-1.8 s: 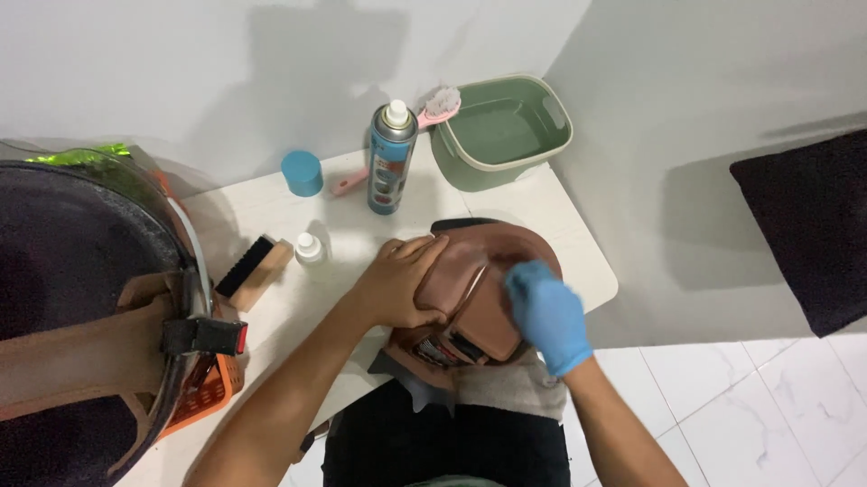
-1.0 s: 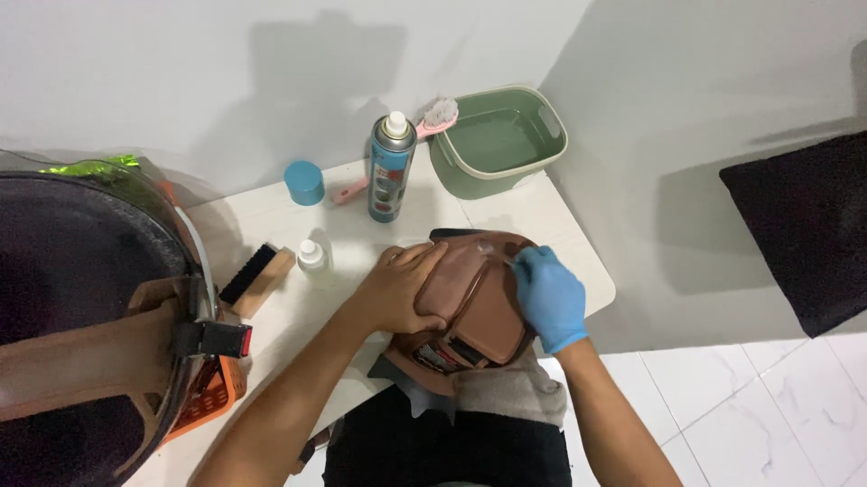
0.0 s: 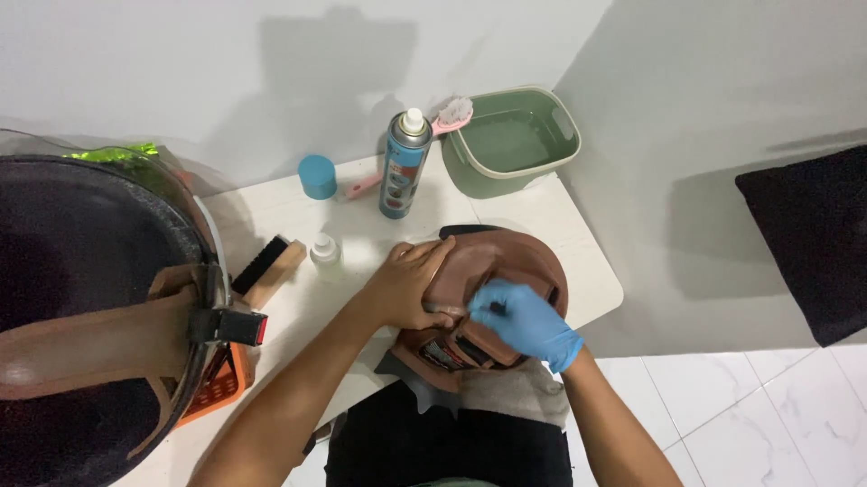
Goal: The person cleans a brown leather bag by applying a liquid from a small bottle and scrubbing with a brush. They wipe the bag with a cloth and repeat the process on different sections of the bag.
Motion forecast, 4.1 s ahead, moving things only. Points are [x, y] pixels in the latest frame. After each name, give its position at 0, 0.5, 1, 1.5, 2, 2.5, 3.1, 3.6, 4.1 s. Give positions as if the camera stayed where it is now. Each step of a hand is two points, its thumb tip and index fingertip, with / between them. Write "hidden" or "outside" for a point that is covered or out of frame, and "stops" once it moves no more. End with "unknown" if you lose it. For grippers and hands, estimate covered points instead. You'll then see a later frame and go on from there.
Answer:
clear toothbrush: [458, 313] [470, 306] [487, 296] [510, 283] [509, 277] [494, 283] [532, 180] [525, 190] [525, 190]
light gray cloth: [516, 392] [516, 392] [516, 392] [516, 392] [516, 392] [516, 392] [516, 392] [516, 392] [532, 383]
right hand: [479, 307]/[474, 306] [463, 326]/[464, 325] [524, 402]/[525, 391] [532, 294]/[535, 283] [518, 300]/[517, 295] [510, 295]/[509, 291] [540, 201]/[544, 185] [516, 404]/[518, 402] [563, 394]/[553, 383]

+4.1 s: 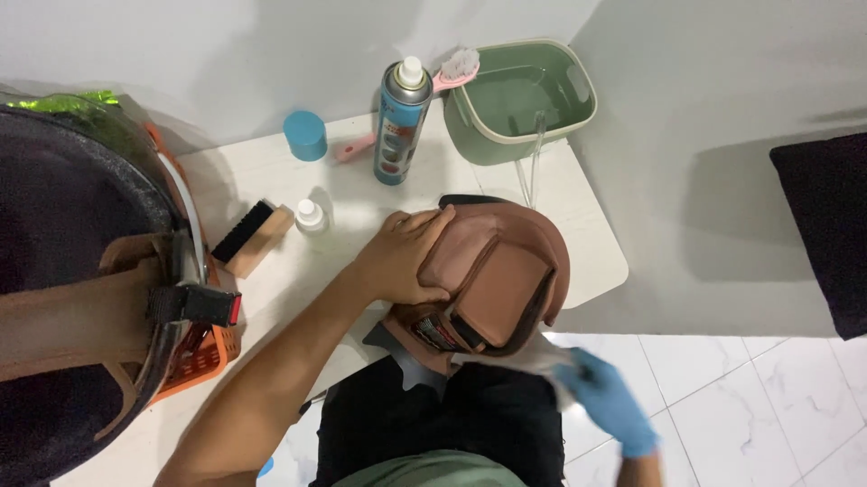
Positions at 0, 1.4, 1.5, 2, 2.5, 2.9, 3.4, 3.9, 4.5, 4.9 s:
light gray cloth: [531, 360] [532, 302] [527, 302] [549, 284] [531, 314] [532, 307] [516, 315] [617, 287] [535, 296] [543, 293]
right hand: [561, 371]/[551, 359] [457, 278]/[451, 255] [462, 276]/[453, 250] [485, 260]/[481, 238] [466, 299]/[452, 281] [482, 281]/[468, 266] [471, 298]/[461, 264] [640, 266]/[644, 218] [450, 298]/[451, 268] [450, 271]/[450, 260]

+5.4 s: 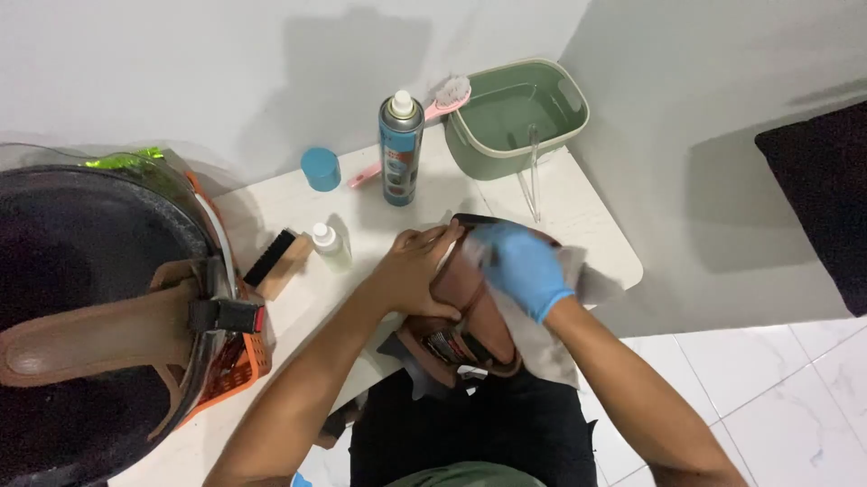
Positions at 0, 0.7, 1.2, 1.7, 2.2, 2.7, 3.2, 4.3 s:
light gray cloth: [545, 314] [549, 300] [559, 291] [563, 293] [537, 304] [535, 317] [547, 315] [641, 412]
right hand: [477, 269]/[469, 256] [486, 256]/[474, 240] [503, 254]/[491, 243] [498, 263]/[489, 248] [458, 303]/[446, 287] [485, 278]/[478, 257] [484, 291]/[474, 271] [681, 429]/[629, 393]

